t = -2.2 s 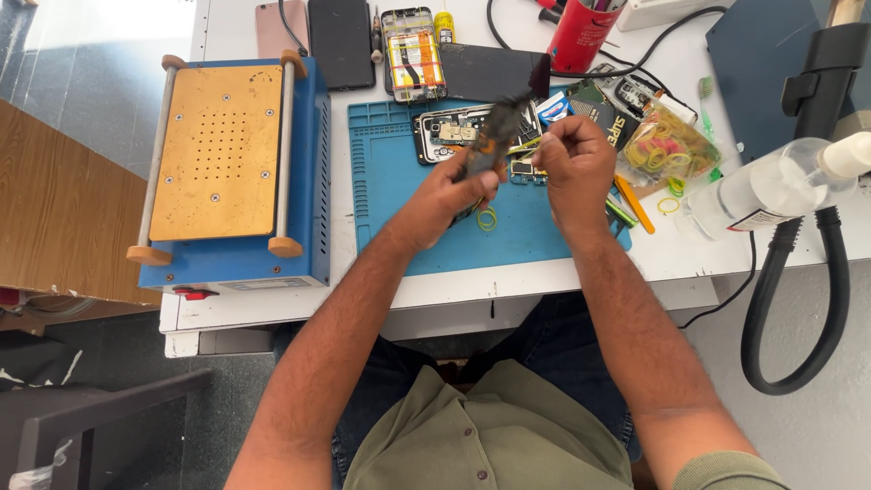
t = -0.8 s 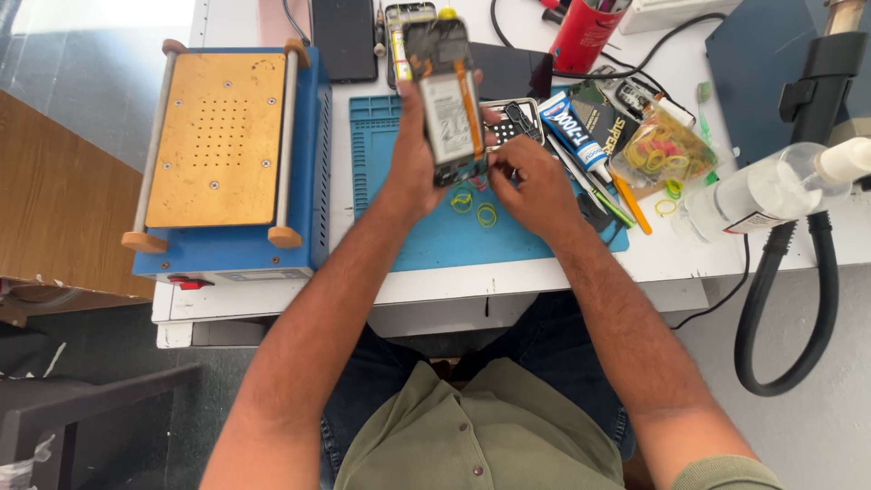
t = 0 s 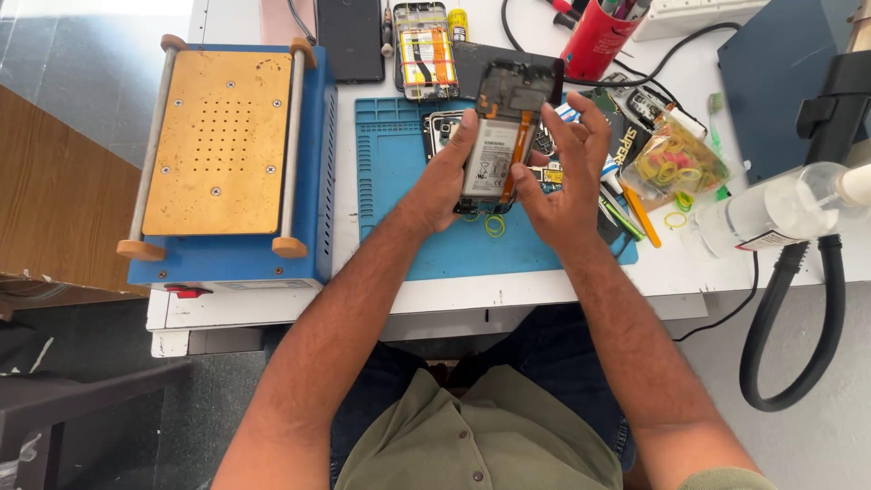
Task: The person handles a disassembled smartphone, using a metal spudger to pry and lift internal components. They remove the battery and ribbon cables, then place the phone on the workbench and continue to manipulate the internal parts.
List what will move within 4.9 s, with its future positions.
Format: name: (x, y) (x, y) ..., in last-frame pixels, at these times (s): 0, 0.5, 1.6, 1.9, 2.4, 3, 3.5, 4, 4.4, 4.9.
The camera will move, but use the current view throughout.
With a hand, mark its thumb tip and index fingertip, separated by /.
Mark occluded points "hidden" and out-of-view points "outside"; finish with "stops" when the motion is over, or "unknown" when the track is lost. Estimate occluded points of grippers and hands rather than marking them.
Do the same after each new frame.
black phone chassis with white battery and orange ribbon cable: (504, 136) (485, 124) (456, 111) (442, 107) (496, 100) (505, 110) (507, 114) (505, 112) (478, 88) (486, 91)
left hand: (462, 115)/(528, 127) (440, 102)/(514, 113) (415, 91)/(473, 91) (428, 101)/(453, 85) (496, 142)/(488, 103) (501, 161)/(495, 108) (495, 169)/(491, 108) (500, 179)/(493, 106) (495, 151)/(478, 90) (487, 155)/(483, 92)
right hand: (515, 166)/(543, 113) (513, 177)/(531, 137) (521, 161)/(559, 102) (525, 161)/(584, 88) (540, 147)/(607, 93) (530, 151)/(592, 97) (529, 150)/(583, 97) (531, 153)/(589, 102) (523, 156)/(541, 137) (518, 160)/(533, 144)

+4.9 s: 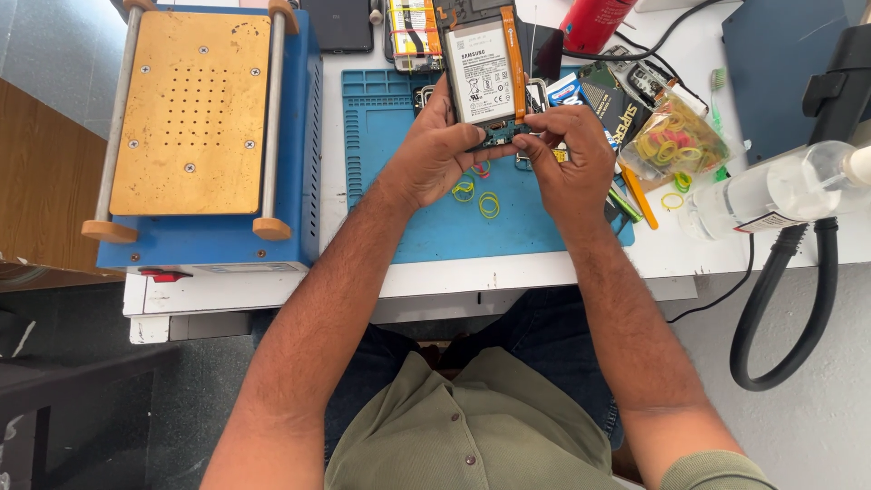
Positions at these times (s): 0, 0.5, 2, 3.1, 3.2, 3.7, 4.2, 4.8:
black phone chassis with white battery and orange ribbon cable: (480, 63) (483, 65) (488, 66) (489, 67) (491, 69) (491, 70) (497, 73) (456, 45)
left hand: (481, 132)/(478, 65) (491, 134)/(480, 64) (496, 132)/(487, 75) (502, 131)/(484, 67) (504, 131)/(485, 69) (504, 136)/(478, 60) (504, 143)/(460, 53) (480, 111)/(435, 33)
right hand: (514, 138)/(530, 121) (516, 137)/(530, 126) (522, 136)/(514, 144) (546, 123)/(516, 137) (534, 126)/(515, 137) (523, 136)/(513, 143) (528, 132)/(521, 143) (509, 144)/(510, 147)

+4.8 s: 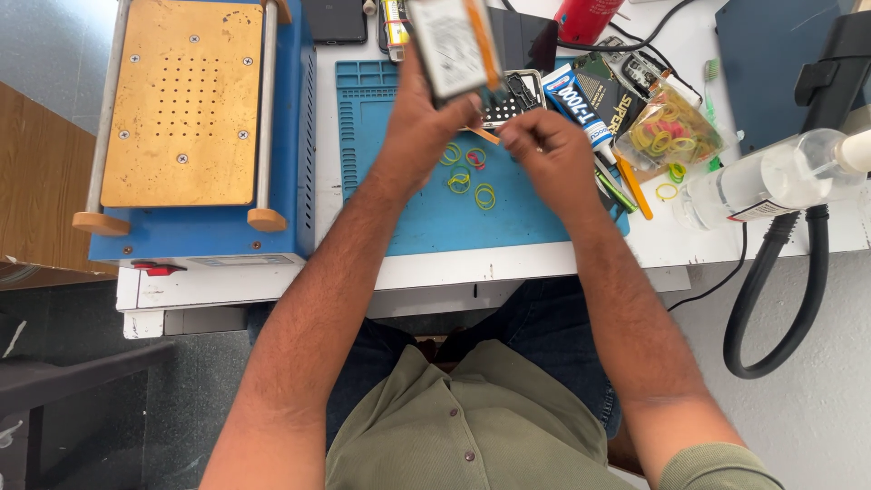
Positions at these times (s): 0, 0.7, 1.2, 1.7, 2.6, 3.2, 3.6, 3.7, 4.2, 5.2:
black phone chassis with white battery and orange ribbon cable: (450, 35) (402, 18) (405, 13) (400, 18) (409, 229) (447, 217) (457, 214) stops
yellow rubber band: (459, 182) (459, 182) (459, 182) (456, 154) stops
yellow rubber band: (485, 196) (485, 192) (471, 157) (473, 154) stops
left hand: (475, 102)/(429, 23) (441, 71)/(386, 15) (448, 73)/(393, 6) (442, 68)/(388, 10) (454, 264)/(402, 215) (462, 268)/(442, 220) (454, 302)/(451, 250) (447, 310)/(444, 251) (429, 239)/(417, 186) (415, 235)/(422, 213)
right hand: (505, 136)/(505, 139) (491, 196)/(490, 182) (480, 160)/(468, 147) (502, 171)/(478, 157) (527, 163)/(514, 146) (500, 256)/(491, 192) (512, 247)/(496, 182) (512, 248)/(495, 184) (615, 197)/(617, 184) (616, 196)/(613, 184)

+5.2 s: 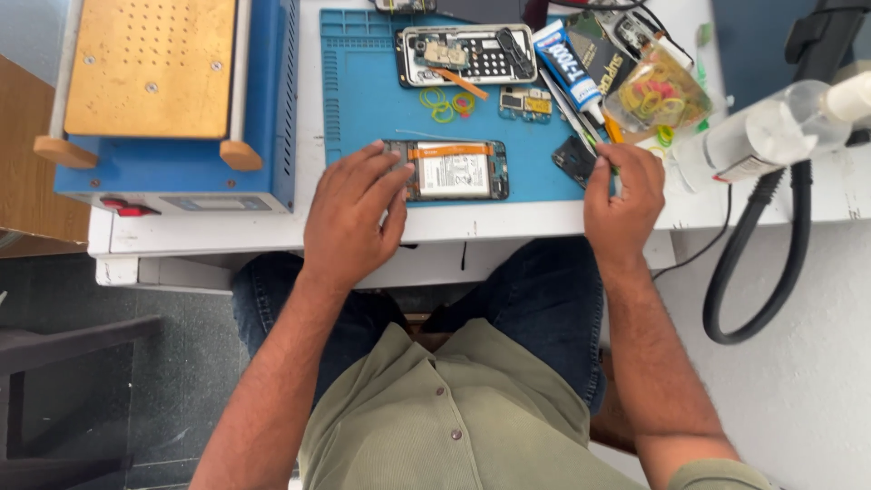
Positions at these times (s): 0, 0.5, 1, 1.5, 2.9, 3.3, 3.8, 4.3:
metal tweezers: (568, 110) (568, 110) (568, 110) (568, 110) (567, 101) (570, 95) (469, 180) (430, 196)
left hand: (399, 192)/(406, 169) (396, 198)/(405, 172) (390, 209)/(403, 189) (396, 209)/(405, 186) (402, 203)/(407, 183) (402, 207)/(408, 184) (406, 199)/(396, 155) (397, 206)/(401, 171)
right hand: (603, 160)/(601, 147) (597, 165)/(595, 153) (594, 166)/(591, 155) (597, 167)/(595, 154) (604, 122)/(602, 105) (605, 121)/(598, 108) (516, 205)/(503, 189) (486, 215)/(465, 195)

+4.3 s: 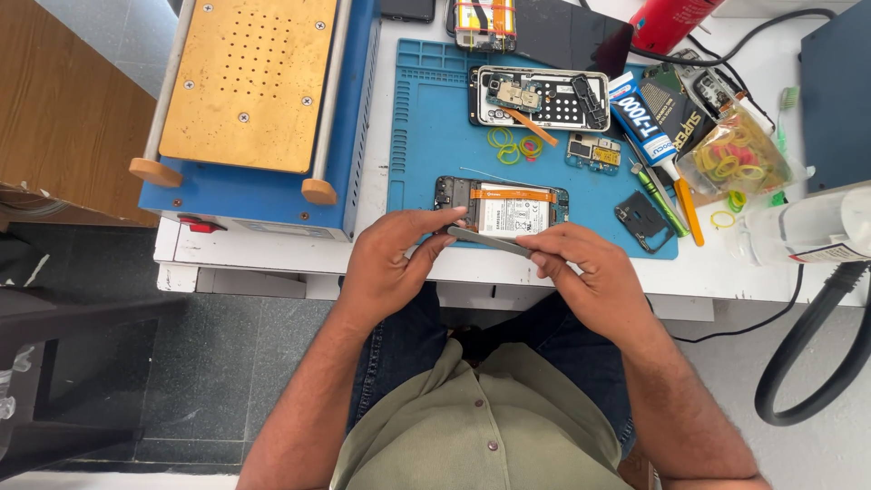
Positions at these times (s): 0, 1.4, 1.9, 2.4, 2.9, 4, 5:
metal tweezers: (490, 241) (604, 188) stops
small black phone component: hidden (440, 215) (548, 294) (595, 240) (597, 236) (597, 232) (559, 247)
left hand: (451, 241)/(460, 208) (438, 224)/(447, 197) (543, 307)/(545, 246) (561, 265)/(577, 198) (558, 254)/(574, 172) (539, 235)/(554, 217) (520, 260)/(517, 232)
right hand: (538, 260)/(520, 238) (613, 218)/(619, 196) (564, 296)/(561, 284) (605, 239)/(601, 231) (605, 241)/(605, 226) (594, 245)/(604, 225) (564, 255)/(566, 243)

